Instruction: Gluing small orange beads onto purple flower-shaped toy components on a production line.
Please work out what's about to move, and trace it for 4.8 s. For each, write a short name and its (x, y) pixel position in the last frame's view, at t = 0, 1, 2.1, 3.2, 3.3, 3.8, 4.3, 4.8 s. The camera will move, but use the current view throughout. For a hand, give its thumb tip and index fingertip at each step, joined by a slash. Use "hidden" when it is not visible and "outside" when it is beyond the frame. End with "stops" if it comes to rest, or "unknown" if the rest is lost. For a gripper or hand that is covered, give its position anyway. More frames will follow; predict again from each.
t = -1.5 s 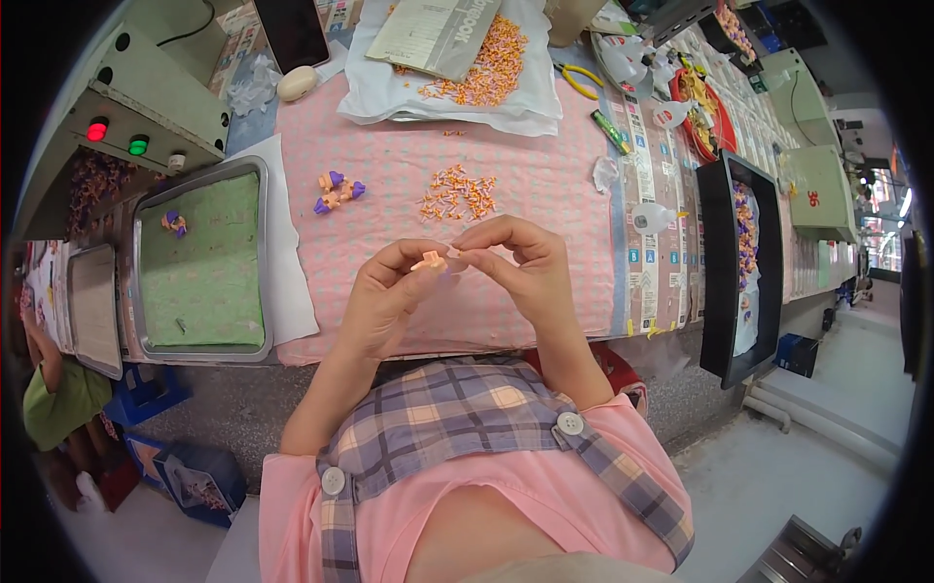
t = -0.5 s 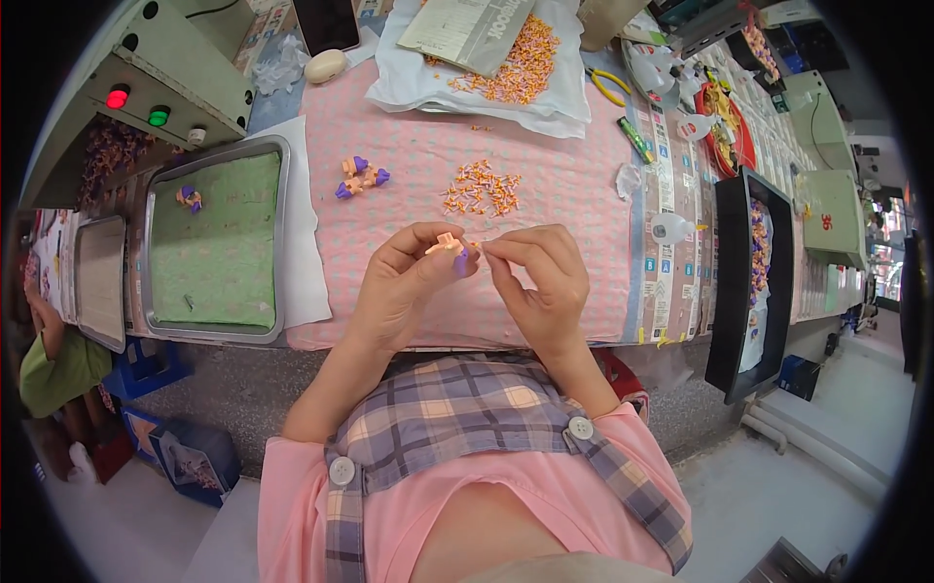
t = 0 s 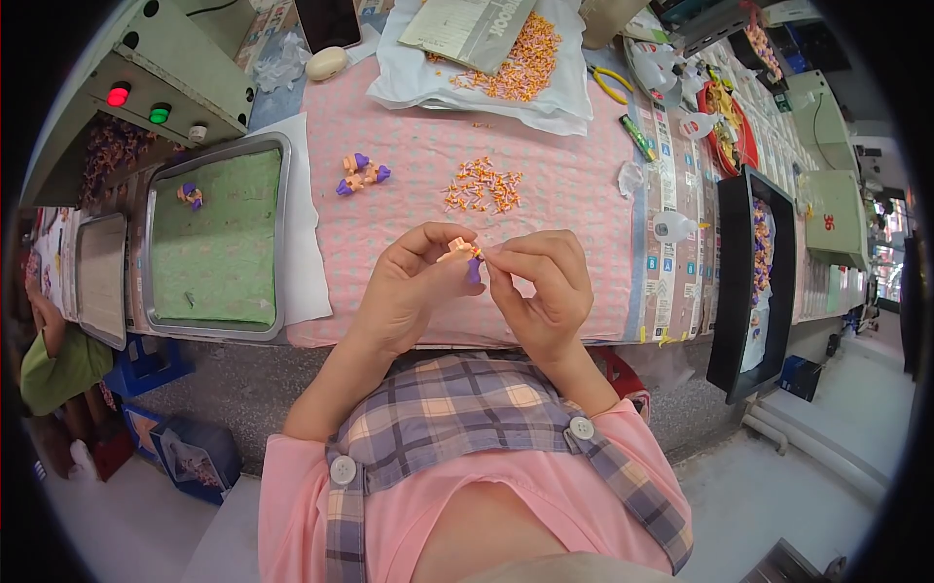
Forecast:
purple and peach toy figure: (466, 259) (473, 273) (471, 276) (164, 182) stops
purple and peach toy figure: (350, 184) (350, 184) (350, 184) (347, 185) (367, 194) (434, 242) stops
white glue bottle with yellow nozzle: (673, 226) (673, 226) (673, 226) (681, 226) (652, 220) (606, 268) (566, 296) (565, 294)
small orange bead piece: (480, 255) (485, 264) (483, 282) hidden hidden hidden hidden hidden
left hand: (463, 256)/(471, 235) (481, 294)/(474, 249) (464, 278)/(463, 246) (360, 191)/(352, 176) (375, 197)/(371, 182) (435, 238)/(441, 212) (438, 241)/(441, 218) (441, 242)/(443, 219)
right hand: (499, 262)/(502, 255) (503, 274)/(505, 266) (501, 281)/(502, 270) (667, 216)/(676, 210) (649, 213)/(657, 202) (602, 302)/(625, 243) (551, 330)/(588, 273) (544, 320)/(583, 272)

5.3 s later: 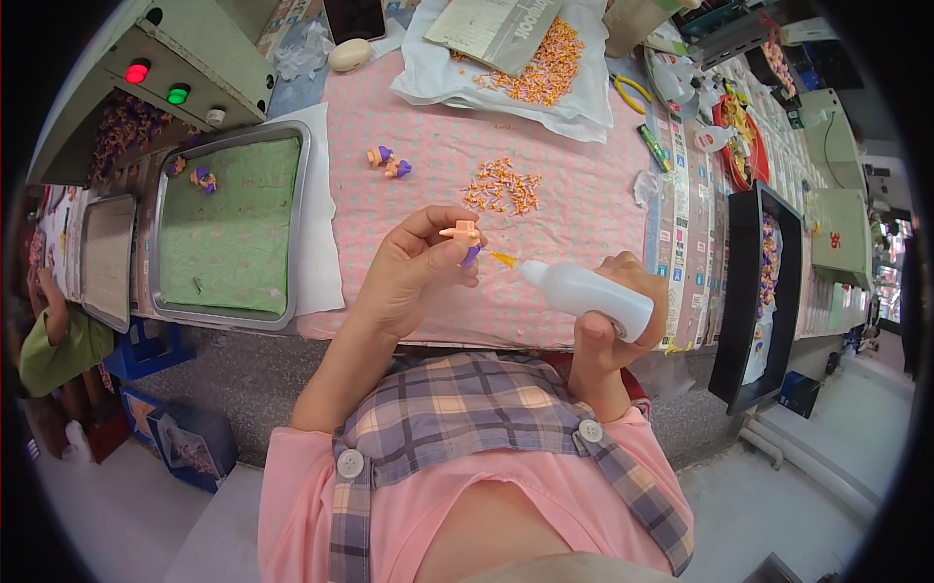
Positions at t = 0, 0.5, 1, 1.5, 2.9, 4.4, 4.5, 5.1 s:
purple and peach toy figure: (467, 242) (455, 234) (439, 222) (440, 228) (495, 256) (495, 259) (496, 261) (504, 275)
white glue bottle with yellow nozzle: (590, 296) (702, 244) (692, 248) stops
small orange bead piece: hidden hidden hidden (533, 204) (508, 234) (504, 256) (505, 257) (507, 264)
left hand: (465, 242)/(468, 217) (453, 235)/(456, 212) (427, 219)/(432, 198) (428, 228)/(435, 209) (488, 264)/(500, 236) (490, 264)/(491, 243) (492, 270)/(490, 245) (508, 291)/(499, 247)
right hand: (570, 322)/(607, 276) (704, 261)/(707, 247) (707, 251)/(727, 254) (543, 207)/(550, 199) (526, 244)/(527, 236) (519, 265)/(524, 262) (520, 267)/(525, 262) (520, 277)/(529, 271)

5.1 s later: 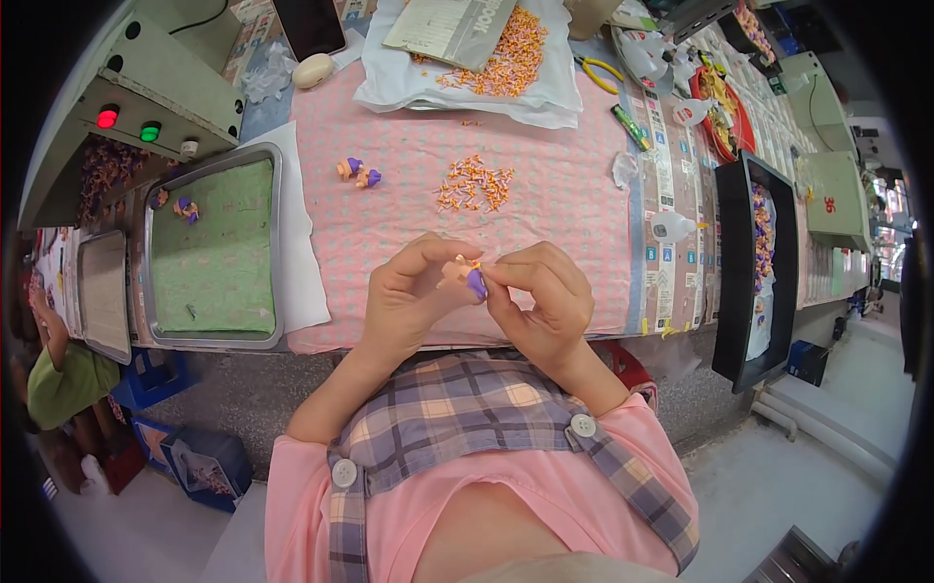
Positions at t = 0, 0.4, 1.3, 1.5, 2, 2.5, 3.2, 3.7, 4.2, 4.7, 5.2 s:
purple and peach toy figure: (467, 277) (471, 284) (479, 287) (479, 286) (474, 289) (475, 287) (481, 292) (225, 234) (177, 234) stops
purple and peach toy figure: (349, 169) (349, 169) (349, 169) (349, 169) (349, 169) (349, 169) (349, 169) (349, 169) (347, 168) (432, 238) (437, 242)
white glue bottle with yellow nozzle: (670, 227) (670, 227) (670, 227) (670, 227) (670, 227) (670, 227) (670, 227) (670, 227) (677, 226) (494, 240) (503, 262)
small orange bead piece: (477, 264) (478, 271) (486, 274) (486, 273) (485, 279) (483, 279) (485, 300) hidden hidden hidden hidden
left hand: (479, 292)/(469, 247) (478, 302)/(471, 258) (487, 302)/(479, 262) (492, 302)/(483, 264) (480, 304)/(480, 273) (480, 298)/(475, 268) (472, 293)/(475, 271) (244, 221)/(214, 210) (352, 177)/(354, 158) (436, 239)/(442, 224) (448, 242)/(449, 215)
right hand: (493, 276)/(499, 270) (501, 279)/(499, 273) (513, 282)/(509, 275) (506, 286)/(508, 277) (504, 288)/(503, 281) (504, 286)/(502, 278) (502, 295)/(504, 286) (699, 243)/(702, 238) (663, 223)/(677, 220) (487, 262)/(487, 224) (519, 283)/(503, 239)

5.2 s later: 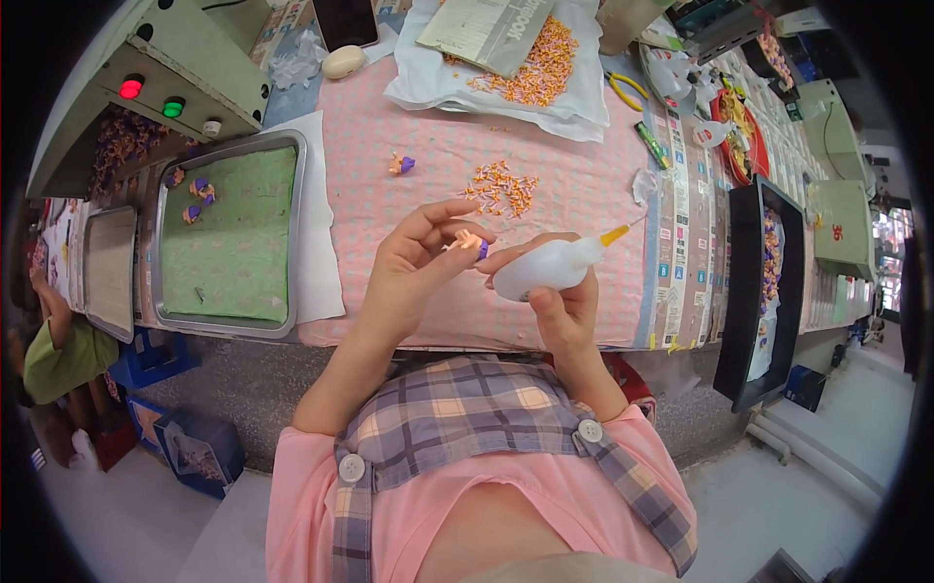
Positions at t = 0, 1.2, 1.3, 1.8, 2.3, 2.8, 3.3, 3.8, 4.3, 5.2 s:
purple and peach toy figure: (470, 243) (475, 246) (475, 246) (477, 246) (476, 248) (420, 219) (423, 213) (426, 226) (476, 250) (498, 268)
white glue bottle with yellow nozzle: (546, 268) (605, 310) (606, 309) (612, 312) (599, 307) (701, 231) (696, 248) stops
small orange bead piece: hidden hidden hidden hidden hidden hidden hidden (533, 201) (528, 217) (525, 233)
right hand: (549, 290)/(532, 245) (588, 339)/(612, 289) (587, 339)/(613, 289) (590, 341)/(613, 290) (578, 334)/(613, 286) (692, 236)/(705, 231) (658, 226)/(666, 222) (541, 208)/(549, 207) (540, 225)/(544, 221) (538, 249)/(543, 242)

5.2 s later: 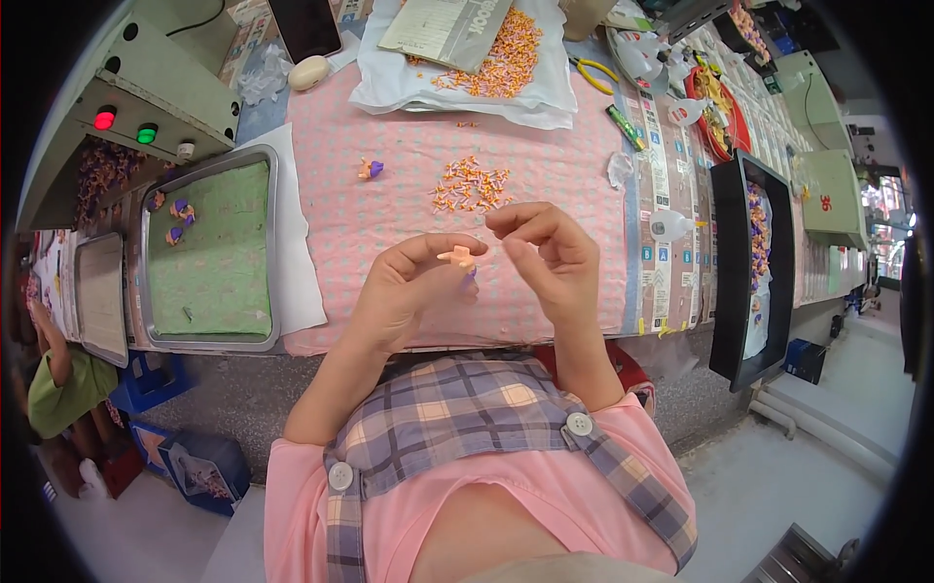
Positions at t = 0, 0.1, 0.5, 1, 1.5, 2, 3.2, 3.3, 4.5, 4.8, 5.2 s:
purple and peach toy figure: (463, 265) (456, 263) (469, 267) (461, 257) (465, 259) (466, 266) (479, 286) stops
small orange bead piece: (492, 227) (489, 230) (480, 240) (478, 241) (478, 253) (477, 258) (484, 273) (484, 273) (484, 291) stops
left hand: (461, 268)/(472, 243) (460, 266)/(469, 241) (470, 274)/(480, 246) (459, 260)/(469, 234) (460, 260)/(466, 239) (468, 275)/(463, 247) (483, 311)/(476, 262) (484, 312)/(478, 263) (475, 295)/(475, 261) (461, 288)/(477, 262) (463, 285)/(486, 267)
right hand: (506, 242)/(511, 235) (516, 237)/(517, 231) (497, 241)/(496, 229) (497, 249)/(496, 237) (498, 261)/(500, 254) (497, 268)/(499, 261) (506, 284)/(504, 271) (507, 286)/(504, 272) (502, 290)/(503, 279) stops

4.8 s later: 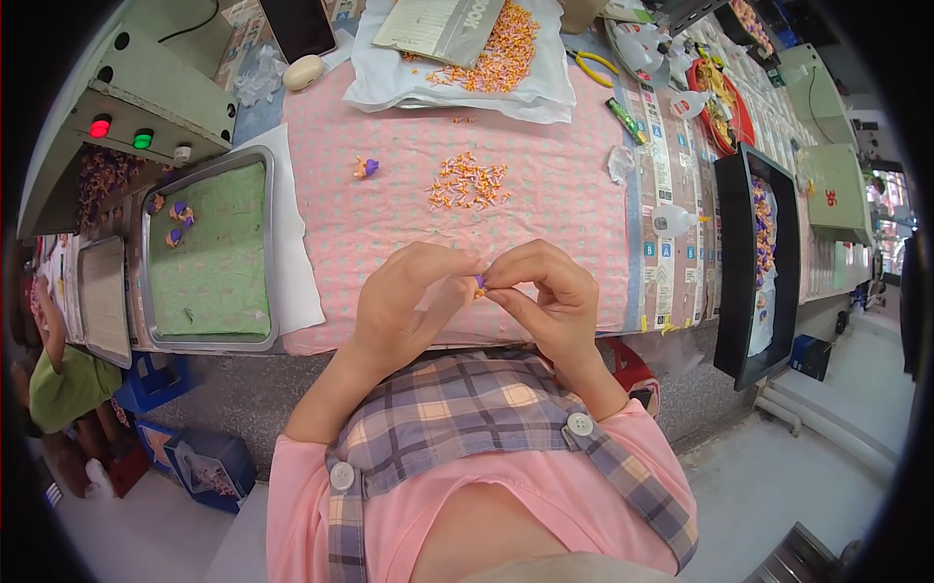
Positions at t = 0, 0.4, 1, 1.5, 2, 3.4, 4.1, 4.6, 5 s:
purple and peach toy figure: (474, 286) (476, 289) (479, 283) (477, 274) (476, 277) (195, 242) (190, 233) stops
purple and peach toy figure: (365, 168) (365, 168) (365, 168) (365, 168) (365, 168) (365, 168) (388, 187) (430, 248) (439, 255)
white glue bottle with yellow nozzle: (670, 220) (670, 220) (670, 220) (670, 220) (670, 220) (670, 220) (648, 207) (604, 269) (574, 293)
left hand: (457, 287)/(471, 260) (459, 283)/(480, 266) (469, 286)/(473, 258) (476, 295)/(466, 227) (470, 289)/(472, 236) (224, 216)/(202, 202) (395, 186)/(388, 174) (432, 247)/(442, 212) (439, 258)/(449, 222)
right hand: (497, 292)/(498, 280) (499, 294)/(498, 283) (497, 292)/(502, 277) (500, 289)/(505, 278) (501, 290)/(503, 279) (712, 239)/(723, 240) (642, 202)/(647, 190) (611, 300)/(619, 242) (577, 339)/(603, 270)

